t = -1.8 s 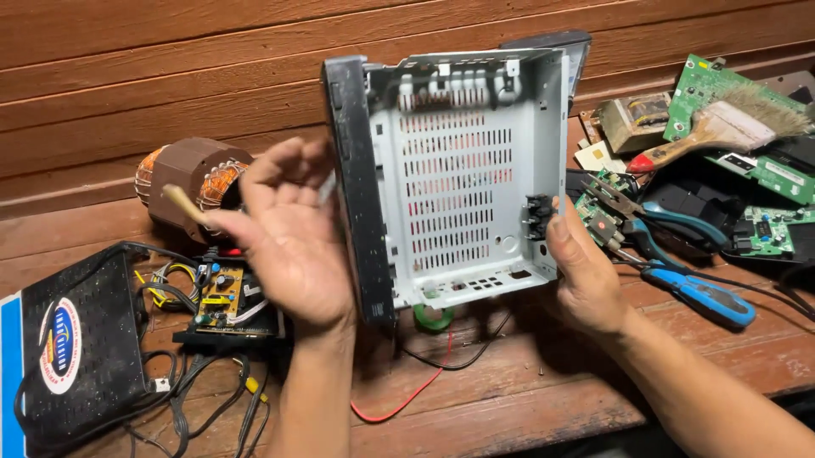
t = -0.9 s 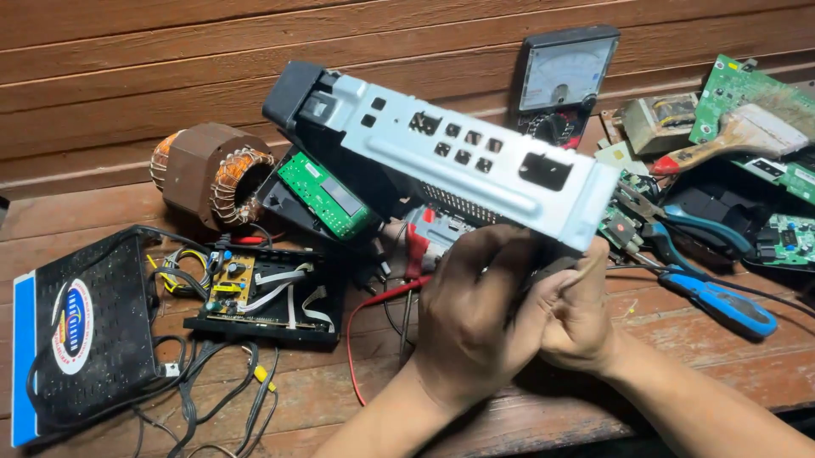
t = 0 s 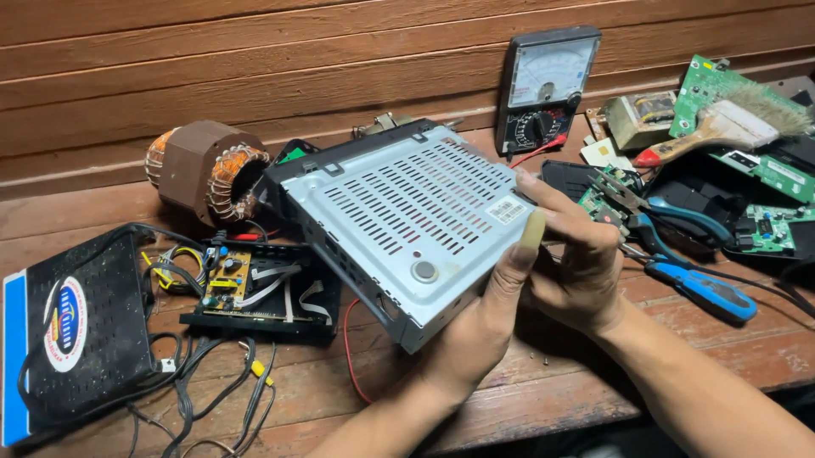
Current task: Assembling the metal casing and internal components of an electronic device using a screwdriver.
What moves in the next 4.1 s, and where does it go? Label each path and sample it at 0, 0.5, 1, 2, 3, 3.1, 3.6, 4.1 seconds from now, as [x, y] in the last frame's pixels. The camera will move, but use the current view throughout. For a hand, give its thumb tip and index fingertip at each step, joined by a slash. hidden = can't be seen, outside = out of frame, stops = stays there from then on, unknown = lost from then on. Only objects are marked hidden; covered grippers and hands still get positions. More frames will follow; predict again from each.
gray metal casing with black front panel: [407, 226] [402, 230] [393, 231] [334, 207] [346, 205] [348, 205] [344, 200] [349, 195]
blue-handled screwdriver: [675, 275] [675, 275] [675, 275] [661, 271] [780, 318] [752, 294] [632, 277] [630, 279]
left hand: [531, 252]/[502, 183] [524, 268]/[508, 188] [526, 267]/[509, 199] [426, 200]/[402, 155] [401, 196]/[386, 151] [402, 195]/[390, 151] [431, 200]/[415, 157] [424, 205]/[430, 169]
right hand: [515, 263]/[556, 224] [518, 264]/[560, 232] [530, 250]/[572, 199] [678, 302]/[701, 278] [769, 317]/[765, 282] [767, 310]/[766, 276] [675, 324]/[680, 279] [670, 326]/[674, 280]

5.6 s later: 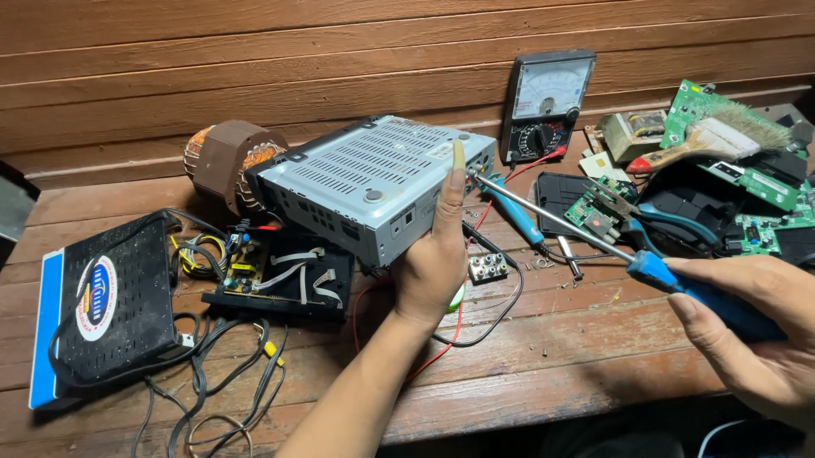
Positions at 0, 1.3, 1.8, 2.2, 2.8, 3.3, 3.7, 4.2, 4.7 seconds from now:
gray metal casing with black front panel: [376, 182] [321, 172] [320, 173] [335, 161] [324, 168] [320, 170] [318, 164] [330, 166] [302, 160]
blue-handled screwdriver: [633, 260] [581, 212] [580, 216] [593, 223] [573, 225] [567, 221] [569, 216] [587, 221] [635, 195]
left hand: [448, 200]/[455, 164] [436, 178]/[412, 138] [422, 186]/[420, 146] [447, 189]/[441, 147] [425, 176]/[413, 138] [425, 171]/[408, 134] [422, 166]/[412, 130] [422, 185]/[431, 143] [428, 175]/[413, 131]
right hand: [678, 303]/[676, 256] [621, 222]/[600, 214] [619, 236]/[600, 198] [634, 238]/[610, 217] [606, 244]/[584, 219] [601, 241]/[585, 209] [599, 233]/[578, 203] [625, 245]/[613, 197] [632, 243]/[614, 203]

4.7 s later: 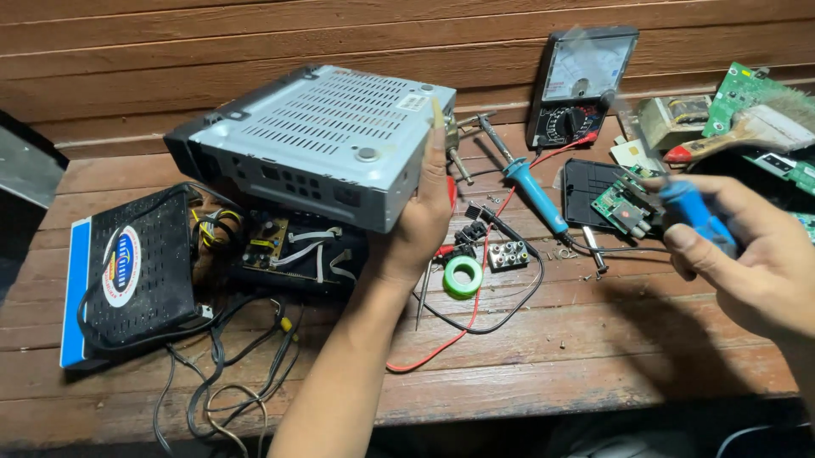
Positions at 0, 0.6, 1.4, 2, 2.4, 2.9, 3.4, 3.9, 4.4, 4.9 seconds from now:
gray metal casing with black front panel: [318, 137] [443, 150] [427, 107] [379, 139] [391, 139] [407, 154] stops
blue-handled screwdriver: [669, 184] [587, 141] [593, 108] [525, 95] [563, 206] [584, 287] [574, 283] [571, 285] [565, 293] [561, 298]
left hand: [447, 157]/[434, 109] [492, 210]/[490, 215] [469, 233]/[432, 194] [416, 237]/[393, 207] [440, 220]/[415, 191] [444, 223]/[434, 205] [448, 223]/[435, 206] [448, 224]/[435, 207] [448, 226]/[436, 214] [449, 225]/[436, 217]
right hand: [662, 235]/[644, 193] [486, 258]/[532, 160] [543, 115]/[554, 125] [495, 94]/[506, 122] [583, 245]/[604, 196] [615, 319]/[619, 283] [602, 313]/[609, 284] [600, 315]/[602, 283] [597, 317]/[589, 296] [592, 316]/[569, 302]

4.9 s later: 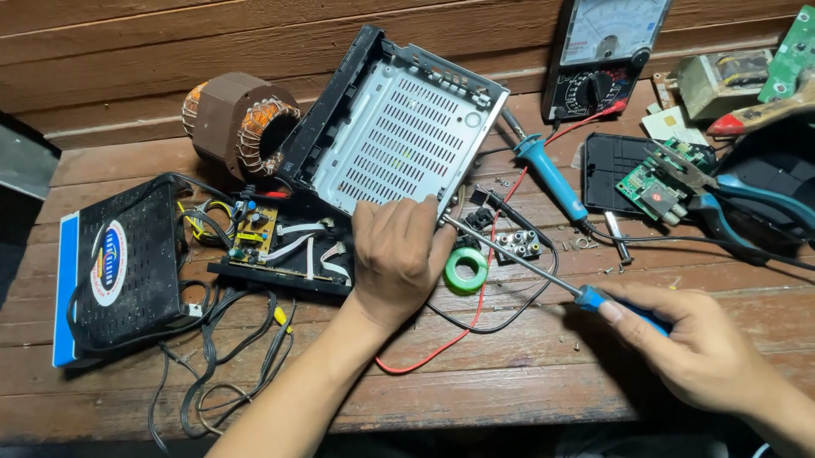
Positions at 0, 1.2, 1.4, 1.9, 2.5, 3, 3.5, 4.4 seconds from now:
blue-handled screwdriver: [577, 293] [591, 273] [579, 290] [588, 281] [589, 281] [594, 280] [586, 285] [580, 286]
left hand: [448, 214]/[433, 206] [443, 212]/[428, 208] [442, 214]/[429, 210] [442, 215]/[427, 224] [444, 217]/[427, 211] [443, 218]/[428, 212] [442, 219]/[427, 218] [441, 217]/[426, 210]
right hand: [612, 314]/[586, 296] [633, 299]/[613, 270] [600, 327]/[607, 283] [628, 307]/[610, 272] [644, 304]/[613, 288] [680, 302]/[628, 275] [629, 321]/[625, 264] [609, 313]/[628, 295]

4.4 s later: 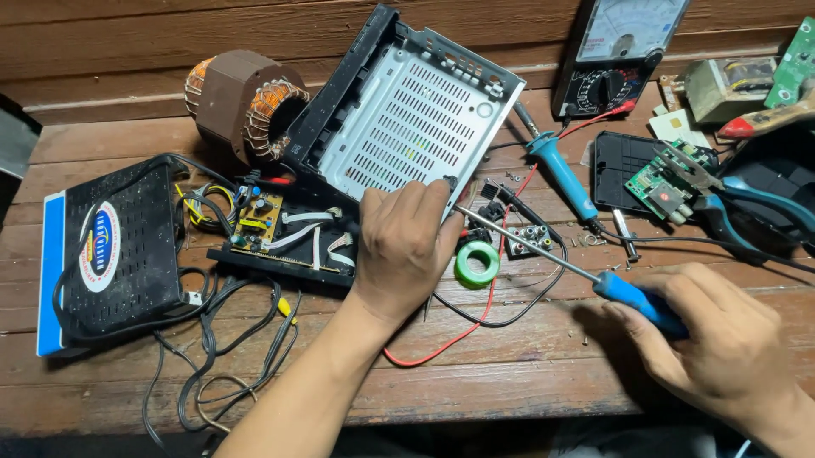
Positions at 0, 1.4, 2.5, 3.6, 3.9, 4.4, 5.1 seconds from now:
blue-handled screwdriver: [596, 281] [589, 284] [630, 270] [599, 274] stops
left hand: [457, 209]/[445, 200] [449, 214]/[454, 178] [460, 204]/[449, 183] [463, 211]/[441, 205] [450, 216]/[441, 212] stops
right hand: [620, 309]/[640, 291] [607, 310]/[623, 283] [644, 292]/[660, 275] [515, 207]/[500, 158] [460, 211]/[455, 171] [469, 196]/[449, 179] [482, 186]/[445, 165]

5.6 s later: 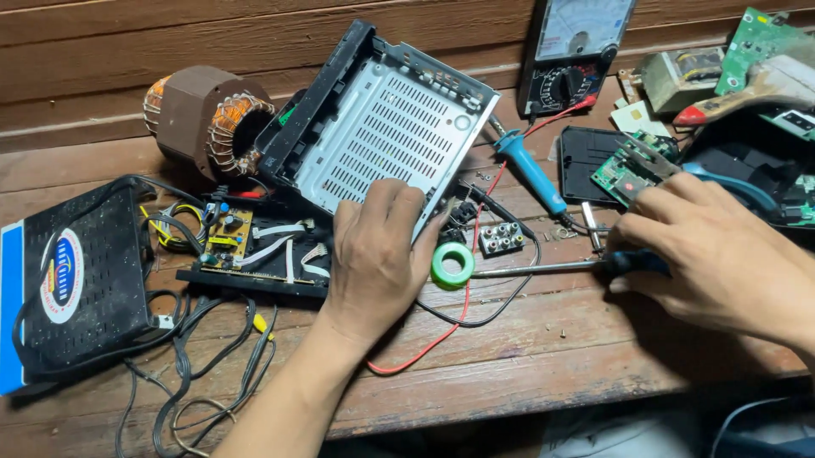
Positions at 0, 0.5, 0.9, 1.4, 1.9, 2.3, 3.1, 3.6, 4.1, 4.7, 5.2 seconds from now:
blue-handled screwdriver: [599, 265] [611, 262] [608, 259] [588, 261] [587, 271] [576, 300] [585, 291] [583, 283] [583, 277] [600, 274] [626, 278]
left hand: [445, 215]/[422, 207] [440, 217]/[433, 190] [442, 212]/[428, 190] [434, 217]/[427, 190] [430, 218]/[427, 190] [426, 216]/[426, 190] [422, 216]/[426, 197] [424, 215]/[433, 180] [424, 218]/[432, 179] [438, 216]/[431, 187] [454, 227]/[431, 192]
right hand: [613, 291]/[625, 243] [642, 279]/[649, 249] [636, 283]/[634, 252] [612, 288]/[615, 256] [614, 301]/[613, 266] [600, 327]/[611, 301] [607, 311]/[636, 290] [598, 302]/[629, 270] [602, 298]/[624, 278] [616, 292]/[640, 272] [645, 291]/[658, 259]

